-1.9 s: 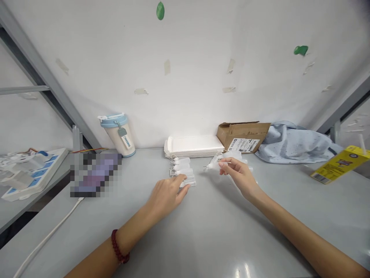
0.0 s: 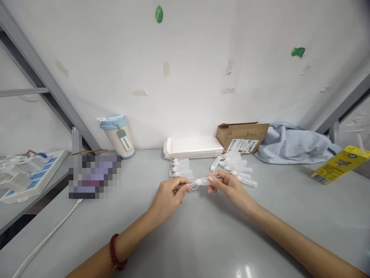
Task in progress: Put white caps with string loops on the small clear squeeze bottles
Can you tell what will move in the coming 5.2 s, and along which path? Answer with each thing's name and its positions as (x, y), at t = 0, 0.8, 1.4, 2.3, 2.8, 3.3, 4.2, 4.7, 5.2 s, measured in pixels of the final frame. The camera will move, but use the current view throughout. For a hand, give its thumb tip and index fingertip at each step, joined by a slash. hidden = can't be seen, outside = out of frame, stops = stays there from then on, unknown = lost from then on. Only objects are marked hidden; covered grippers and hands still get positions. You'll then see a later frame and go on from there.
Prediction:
small clear squeeze bottle with white cap: (203, 181) (204, 188) (203, 188) (203, 187) (201, 189) (186, 184) stops
small clear squeeze bottle with white cap: (215, 163) (215, 163) (215, 163) (215, 163) (215, 163) (215, 164) (216, 168) (213, 173) (213, 173)
left hand: (188, 185)/(192, 189) (189, 192)/(192, 199) (190, 193)/(192, 198) (190, 192)/(191, 198) (190, 191)/(190, 199) (177, 178)/(174, 184) (183, 188)/(183, 184) (183, 189)/(182, 186) (183, 187)/(181, 187)
right hand: (210, 176)/(208, 183) (207, 182)/(209, 190) (208, 183)/(210, 193) (208, 180)/(208, 189) (205, 186)/(203, 190) (215, 173)/(210, 170) (220, 172)/(208, 167) (216, 175)/(207, 173) (213, 177)/(207, 173)

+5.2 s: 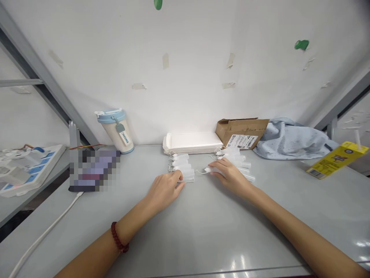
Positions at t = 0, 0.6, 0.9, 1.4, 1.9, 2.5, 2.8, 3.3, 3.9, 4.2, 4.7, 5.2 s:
small clear squeeze bottle with white cap: (213, 168) (208, 177) (205, 181) (205, 183) (206, 184) (203, 190) (202, 190) (204, 195) (201, 194) (201, 194) (192, 188) (188, 186)
left hand: (182, 182)/(181, 182) (187, 173)/(186, 184) (191, 177)/(191, 185) (192, 178)/(191, 187) (193, 180)/(193, 190) (195, 188)/(193, 197) (192, 195)/(193, 193) (194, 194)/(193, 202) (193, 195)/(193, 199) (193, 193)/(190, 199) (182, 188)/(178, 194) (176, 184)/(170, 190)
right hand: (212, 172)/(207, 168) (207, 181)/(202, 176) (205, 185)/(200, 179) (204, 187)/(199, 180) (205, 190)/(201, 184) (203, 194)/(200, 192) (202, 194)/(200, 191) (202, 197)/(199, 196) (200, 197)/(197, 194) (198, 198)/(197, 194) (217, 166)/(215, 160) (225, 162)/(220, 157)

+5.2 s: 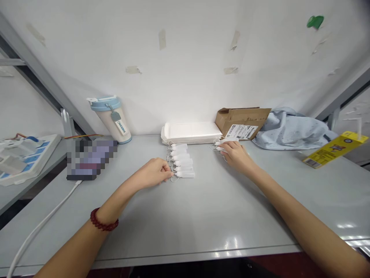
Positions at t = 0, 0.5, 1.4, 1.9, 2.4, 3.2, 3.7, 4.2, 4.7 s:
small clear squeeze bottle with white cap: (223, 148) (223, 149) (224, 149) (209, 168) (207, 169) (205, 171) (203, 175) (202, 177) (202, 178)
left hand: (174, 172)/(168, 178) (183, 177)/(181, 174) (183, 169)/(179, 169) (188, 171)/(190, 171) (193, 171)/(193, 176) (193, 170)/(192, 177) (192, 174)/(191, 181) (193, 176)/(191, 184) (193, 177)/(190, 186)
right hand: (223, 152)/(219, 147) (226, 152)/(218, 147) (220, 149)/(219, 147) (208, 161)/(208, 169) (207, 163)/(206, 171) (205, 165)/(204, 173) (202, 171)/(202, 176) (200, 174)/(199, 179) (200, 175)/(199, 179)

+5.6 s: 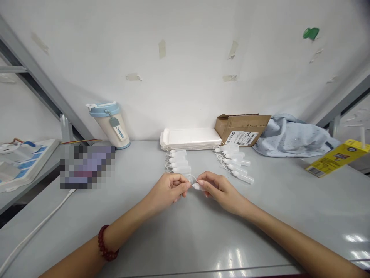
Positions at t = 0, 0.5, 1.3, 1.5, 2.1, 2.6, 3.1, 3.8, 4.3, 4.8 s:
small clear squeeze bottle with white cap: (201, 186) (202, 183) (202, 183) (202, 184) (188, 179) (184, 183) (187, 183) stops
small clear squeeze bottle with white cap: (244, 178) (244, 178) (244, 178) (244, 178) (244, 178) (244, 178) (244, 178) (245, 178) (220, 184) (216, 202)
left hand: (191, 183)/(189, 192) (189, 177)/(186, 190) (189, 179)/(186, 190) (188, 178)/(186, 191) (178, 175)/(170, 185) (173, 173)/(165, 182) (169, 172)/(167, 180) (184, 184)/(181, 194) (188, 184)/(187, 193) (191, 175)/(191, 183)
right hand: (200, 181)/(199, 188) (200, 179)/(199, 183) (198, 186)/(198, 182) (198, 189)/(197, 182) (201, 182)/(197, 177) (201, 185)/(196, 181) (202, 184)/(197, 181) (240, 174)/(247, 172) (214, 181)/(221, 185) (207, 191)/(210, 200)

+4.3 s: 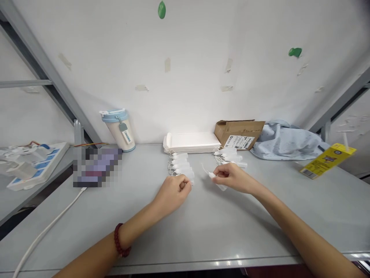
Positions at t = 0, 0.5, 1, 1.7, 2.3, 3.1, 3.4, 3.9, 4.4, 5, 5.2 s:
small clear squeeze bottle with white cap: (218, 181) (213, 195) (213, 193) (213, 195) (212, 195) (212, 195) (212, 198) (210, 197) (201, 195) (188, 190) (187, 189)
left hand: (190, 183)/(188, 192) (192, 174)/(192, 182) (196, 182)/(197, 184) (195, 183)/(196, 187) (196, 184)/(196, 190) (195, 187)/(195, 192) (196, 190)/(194, 197) (197, 196)/(196, 197) (188, 196)/(185, 203) (177, 192)/(171, 198) (177, 190)/(169, 197)
right hand: (213, 180)/(219, 184) (207, 189)/(210, 196) (206, 188)/(210, 196) (205, 191)/(208, 199) (203, 191)/(208, 200) (204, 191)/(207, 201) (202, 195)/(207, 204) (202, 193)/(207, 204) (199, 199)/(198, 198) (209, 182)/(206, 183) (221, 172)/(220, 174)

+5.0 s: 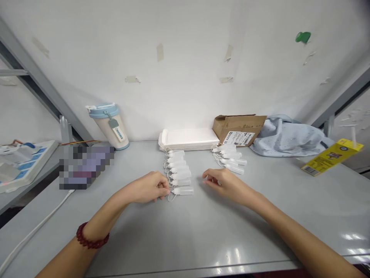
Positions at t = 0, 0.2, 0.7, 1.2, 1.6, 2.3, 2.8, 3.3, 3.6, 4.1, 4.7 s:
small clear squeeze bottle with white cap: (235, 168) (234, 169) (234, 169) (211, 179) (205, 198) (206, 195) (206, 196) (207, 195) (207, 194) (205, 194) (205, 192)
left hand: (172, 193)/(166, 200) (172, 191)/(164, 198) (171, 174)/(163, 184) (184, 176)/(183, 182) (187, 176)/(189, 182) (190, 181)/(189, 191) (190, 181)/(190, 191) (191, 184)/(191, 192) (192, 187)/(191, 195) (192, 188)/(190, 197) (190, 186)/(190, 194)
right hand: (206, 181)/(203, 182) (220, 171)/(218, 172) (234, 171)/(235, 171) (209, 179)/(210, 179) (203, 196)/(201, 196) (204, 194)/(203, 195) (204, 194)/(203, 196) (204, 194)/(203, 197) (203, 195)/(202, 199) (202, 196)/(201, 199) (200, 192)/(202, 196)

